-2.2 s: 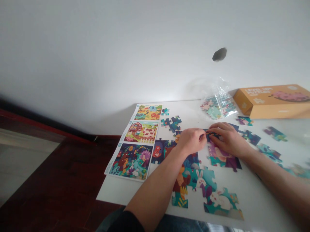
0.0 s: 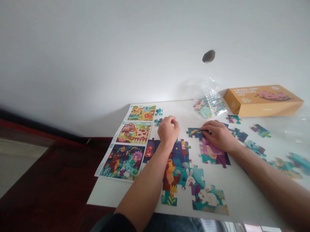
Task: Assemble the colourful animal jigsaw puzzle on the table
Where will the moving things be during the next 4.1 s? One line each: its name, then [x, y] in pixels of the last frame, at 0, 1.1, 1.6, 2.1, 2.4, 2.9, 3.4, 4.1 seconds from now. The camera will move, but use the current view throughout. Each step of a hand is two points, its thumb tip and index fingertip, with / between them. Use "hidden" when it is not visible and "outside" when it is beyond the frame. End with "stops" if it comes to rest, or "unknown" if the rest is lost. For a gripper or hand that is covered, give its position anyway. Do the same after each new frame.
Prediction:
right hand: [204, 132]/[200, 130] [203, 131]/[199, 130] [203, 130]/[198, 129] [203, 130]/[198, 130] [203, 130]/[198, 129] [203, 130]/[198, 128] [206, 129]/[201, 128] [209, 128]/[202, 127]

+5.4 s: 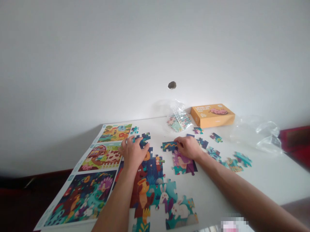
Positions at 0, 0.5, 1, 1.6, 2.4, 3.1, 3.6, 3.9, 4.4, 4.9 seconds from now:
left hand: [147, 143]/[143, 139] [149, 142]/[151, 137] [146, 144]/[142, 137] [146, 144]/[143, 138] [144, 142]/[141, 136] [139, 143]/[140, 139] [140, 142]/[140, 139] [140, 142]/[141, 139] [159, 153]/[163, 152] [158, 153]/[162, 152]
right hand: [180, 143]/[175, 142] [179, 143]/[175, 142] [179, 143]/[175, 142] [179, 143]/[175, 142] [179, 143]/[175, 142] [180, 143]/[176, 142] [178, 144]/[174, 143] [178, 145]/[174, 144] [209, 131]/[212, 129] [194, 136]/[195, 132]

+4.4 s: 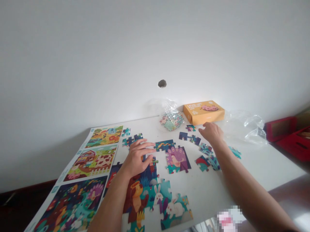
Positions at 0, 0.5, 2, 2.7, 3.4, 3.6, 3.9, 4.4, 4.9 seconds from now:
left hand: [152, 154]/[156, 153] [151, 154]/[155, 153] [137, 144]/[139, 140] [139, 145]/[137, 142] stops
right hand: [200, 128]/[203, 125] [187, 134]/[187, 130] [180, 137]/[181, 133] stops

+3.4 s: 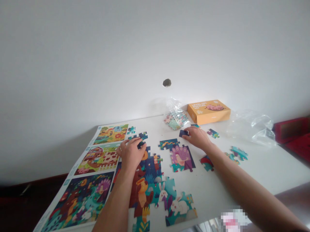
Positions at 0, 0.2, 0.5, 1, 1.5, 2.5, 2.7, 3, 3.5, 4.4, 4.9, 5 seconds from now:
blue and teal puzzle piece: [141, 144] [141, 144] [141, 144] [141, 145] [141, 144] [140, 145] [140, 145] [140, 145] [140, 145] [148, 139] [145, 135] [140, 135]
left hand: [144, 144]/[143, 141] [143, 144]/[143, 141] [143, 144]/[143, 141] [143, 144]/[142, 140] [143, 144]/[142, 140] [143, 144]/[142, 141] [143, 144]/[143, 141] [143, 143]/[142, 140] [143, 144]/[142, 139] [148, 139]/[144, 134] [142, 136]/[141, 136] [138, 137]/[137, 137]

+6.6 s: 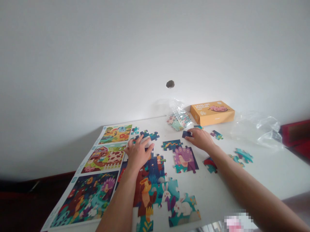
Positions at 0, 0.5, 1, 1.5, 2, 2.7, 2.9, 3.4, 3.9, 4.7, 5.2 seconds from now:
left hand: [152, 144]/[150, 140] [154, 145]/[153, 139] [162, 152]/[165, 149] [162, 154]/[169, 152] [165, 158]/[172, 155] [164, 157]/[170, 153] [164, 155]/[170, 152] [164, 156]/[169, 152] [164, 156]/[169, 153] [158, 147]/[161, 145] [145, 141]/[149, 138]
right hand: [187, 137]/[188, 133] [187, 137]/[190, 133] [183, 142]/[184, 136] [182, 150]/[179, 141] [183, 149]/[180, 141] [226, 153]/[228, 147] [239, 167]/[246, 155] [239, 166]/[241, 156] [239, 167]/[241, 156] [241, 167]/[243, 156] [216, 131]/[210, 128]

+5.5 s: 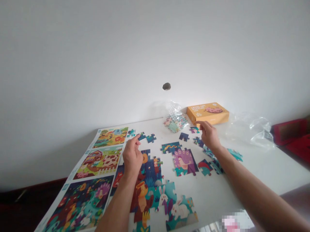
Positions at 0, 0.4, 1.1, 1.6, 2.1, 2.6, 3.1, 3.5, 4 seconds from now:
left hand: [134, 146]/[140, 136] [136, 145]/[139, 136] [135, 144]/[138, 136] [135, 144]/[140, 137] [149, 146]/[150, 142] [151, 149]/[150, 144] [135, 147]/[129, 140] [137, 146]/[131, 139] [128, 143]/[130, 145]
right hand: [204, 129]/[196, 124] [214, 127]/[206, 119] [226, 133]/[224, 134] [210, 133]/[206, 135] [180, 157]/[174, 148] [180, 153]/[176, 150] [181, 150]/[178, 147] [181, 150]/[178, 147] [182, 144]/[179, 144]

